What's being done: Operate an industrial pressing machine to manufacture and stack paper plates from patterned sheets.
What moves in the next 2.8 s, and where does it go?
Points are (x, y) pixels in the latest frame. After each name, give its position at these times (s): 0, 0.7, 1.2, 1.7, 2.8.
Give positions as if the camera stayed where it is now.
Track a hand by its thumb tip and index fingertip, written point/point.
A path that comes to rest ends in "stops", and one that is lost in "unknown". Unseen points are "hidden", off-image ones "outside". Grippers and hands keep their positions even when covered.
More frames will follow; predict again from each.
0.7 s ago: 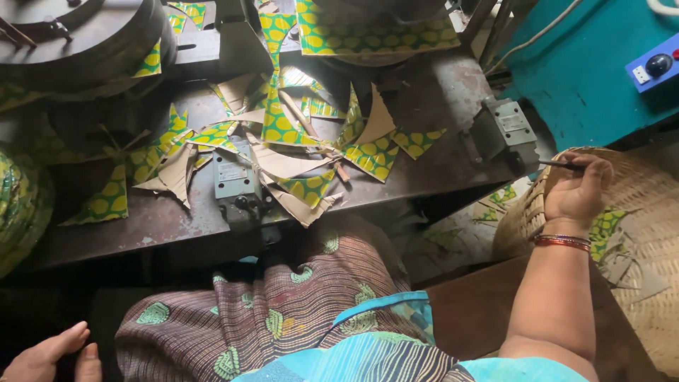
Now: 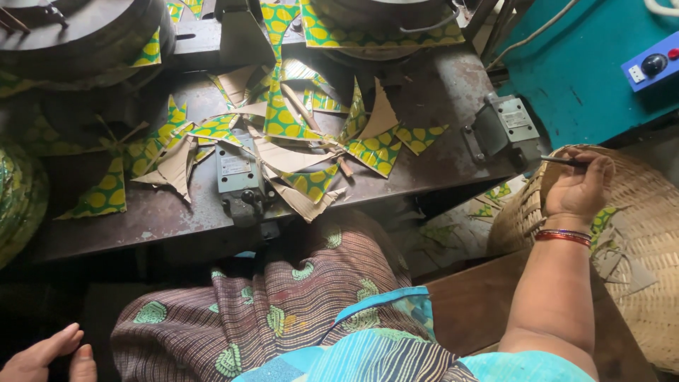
left hand: (76, 353)/(80, 316) (80, 343)/(77, 314) (76, 341)/(70, 316) (50, 359)/(37, 348) (26, 107)/(40, 102)
right hand: (609, 158)/(590, 161) (610, 157)/(592, 161) (615, 156)/(596, 160) (523, 105)/(528, 102) (198, 162)/(199, 139)

